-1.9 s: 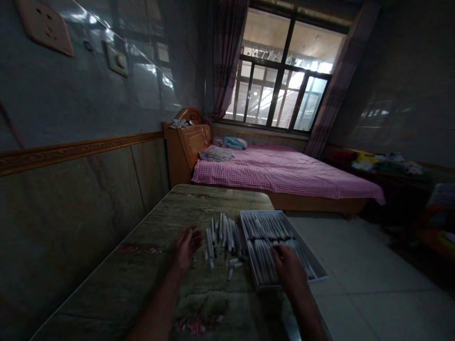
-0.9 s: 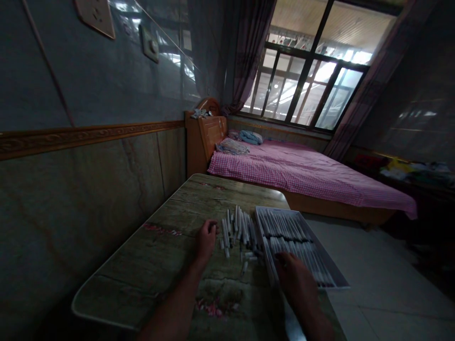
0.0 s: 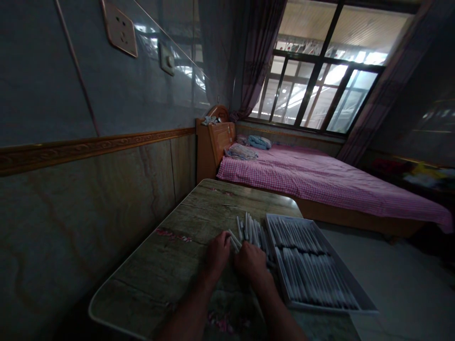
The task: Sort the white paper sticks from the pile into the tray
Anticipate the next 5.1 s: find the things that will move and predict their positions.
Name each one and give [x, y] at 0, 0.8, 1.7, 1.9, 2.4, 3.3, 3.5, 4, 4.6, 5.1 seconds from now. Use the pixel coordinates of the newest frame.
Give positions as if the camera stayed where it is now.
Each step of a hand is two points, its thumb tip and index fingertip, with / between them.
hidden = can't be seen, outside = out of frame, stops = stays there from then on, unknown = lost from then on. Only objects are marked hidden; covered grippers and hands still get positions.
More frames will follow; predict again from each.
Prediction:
white paper stick: [234, 240] [221, 230] [226, 232] [225, 233] [224, 235] [225, 234] [233, 235] [230, 235] [229, 235] [238, 237]
left hand: [230, 240]/[233, 236] [225, 226]/[224, 230] [230, 229]/[226, 229] [228, 229]/[224, 230] [225, 229]/[222, 232] [229, 229]/[225, 232] [237, 233]/[233, 235] [227, 229]/[227, 230] [232, 232]/[230, 233] [240, 236]/[236, 236]
right hand: [241, 253]/[242, 253] [263, 257]/[257, 256] [259, 260]/[259, 261] [261, 261]/[259, 264] [254, 270]/[250, 273] [260, 268]/[255, 270] [260, 262]/[255, 262] [265, 269]/[257, 267] [254, 254]/[249, 253] [257, 246]/[253, 243]

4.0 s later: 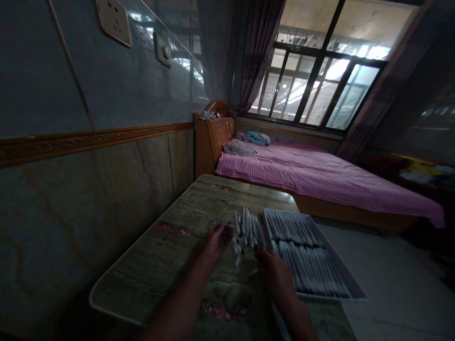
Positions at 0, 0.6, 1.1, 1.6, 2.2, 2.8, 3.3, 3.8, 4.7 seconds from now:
white paper stick: [227, 229] [227, 229] [235, 231] [236, 232] [236, 234] [237, 233] [236, 233] [236, 234] [234, 238]
left hand: [225, 224]/[225, 225] [230, 227]/[227, 227] [237, 230]/[234, 231] [239, 231]/[234, 231] [242, 234]/[236, 234] [242, 234]/[236, 233] [243, 234]/[237, 233] [244, 236]/[237, 234] [236, 256]/[236, 256]
right hand: [261, 261]/[254, 260] [251, 248]/[246, 246] [254, 239]/[250, 237] [253, 240]/[250, 237] [254, 246]/[250, 249] [256, 243]/[250, 250] [254, 242]/[251, 252] [253, 244]/[247, 252] [261, 242]/[256, 246]

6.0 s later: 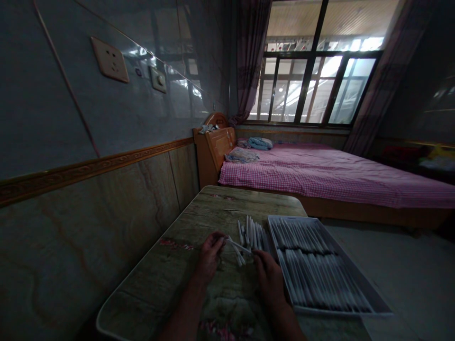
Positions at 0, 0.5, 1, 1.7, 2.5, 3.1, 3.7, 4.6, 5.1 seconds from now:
white paper stick: [239, 246] [239, 247] [241, 251] [242, 245] [320, 276] hidden hidden hidden hidden
white paper stick: hidden hidden hidden hidden hidden [237, 251] [237, 243] [223, 240] [201, 234]
left hand: [225, 238]/[222, 235] [228, 241]/[224, 238] [230, 244]/[227, 243] [232, 241]/[230, 228] [236, 242]/[234, 236] [230, 239]/[229, 237] [231, 239]/[229, 236] [226, 231]/[228, 234] [204, 230]/[209, 230]
right hand: [257, 257]/[251, 254] [258, 259]/[251, 255] [256, 260]/[249, 257] [259, 261]/[254, 262] [325, 281]/[324, 287] [259, 265]/[255, 264] [249, 257]/[248, 261] [250, 252]/[249, 253] [255, 258]/[253, 259]

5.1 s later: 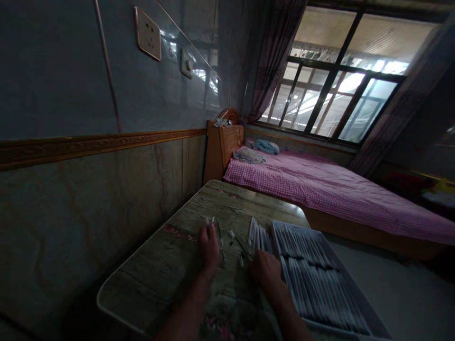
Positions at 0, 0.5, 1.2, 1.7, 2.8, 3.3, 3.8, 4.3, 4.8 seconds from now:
thin translucent white stick: [213, 224] [227, 228] [247, 233] stops
right hand: [258, 261]/[255, 262] [258, 260]/[257, 264] [268, 256]/[264, 254] [264, 257]/[260, 255] [268, 263]/[260, 256] [259, 260]/[253, 250] [246, 259]/[240, 258] [248, 254]/[243, 255] [254, 251]/[248, 247]

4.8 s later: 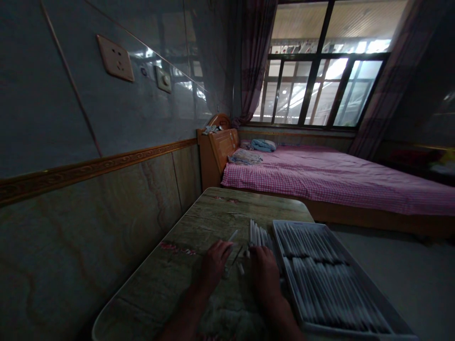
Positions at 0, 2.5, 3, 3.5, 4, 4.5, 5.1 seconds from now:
left hand: [230, 247]/[235, 246] [237, 254]/[242, 253] [237, 255]/[242, 254] [237, 257]/[242, 256] [239, 262]/[244, 261] stops
right hand: [254, 256]/[248, 252] [249, 255]/[246, 249] [249, 256]/[244, 249] [248, 259]/[241, 254] [250, 259]/[249, 266] stops

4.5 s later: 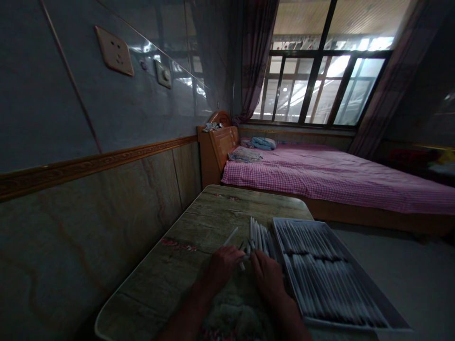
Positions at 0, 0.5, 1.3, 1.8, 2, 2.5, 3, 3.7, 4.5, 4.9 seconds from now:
white paper stick: [244, 255] [244, 255] [244, 255] [244, 255] [248, 237] [252, 235] [242, 239] [233, 245] [234, 249] [254, 242]
left hand: [239, 258]/[244, 257] [240, 257]/[244, 257] [239, 257]/[244, 257] [242, 258]/[245, 254] [236, 250]/[237, 239] [241, 267]/[245, 265] [221, 234]/[220, 228] [218, 231]/[216, 234] [223, 235]/[219, 234] [215, 232]/[216, 227]
right hand: [252, 254]/[251, 265] [253, 254]/[251, 262] [252, 255]/[250, 263] [250, 256]/[249, 263] [263, 248]/[261, 249] [265, 247]/[265, 246] [255, 249]/[256, 251] [248, 256]/[250, 257] [244, 262]/[238, 260] [269, 263]/[266, 265]

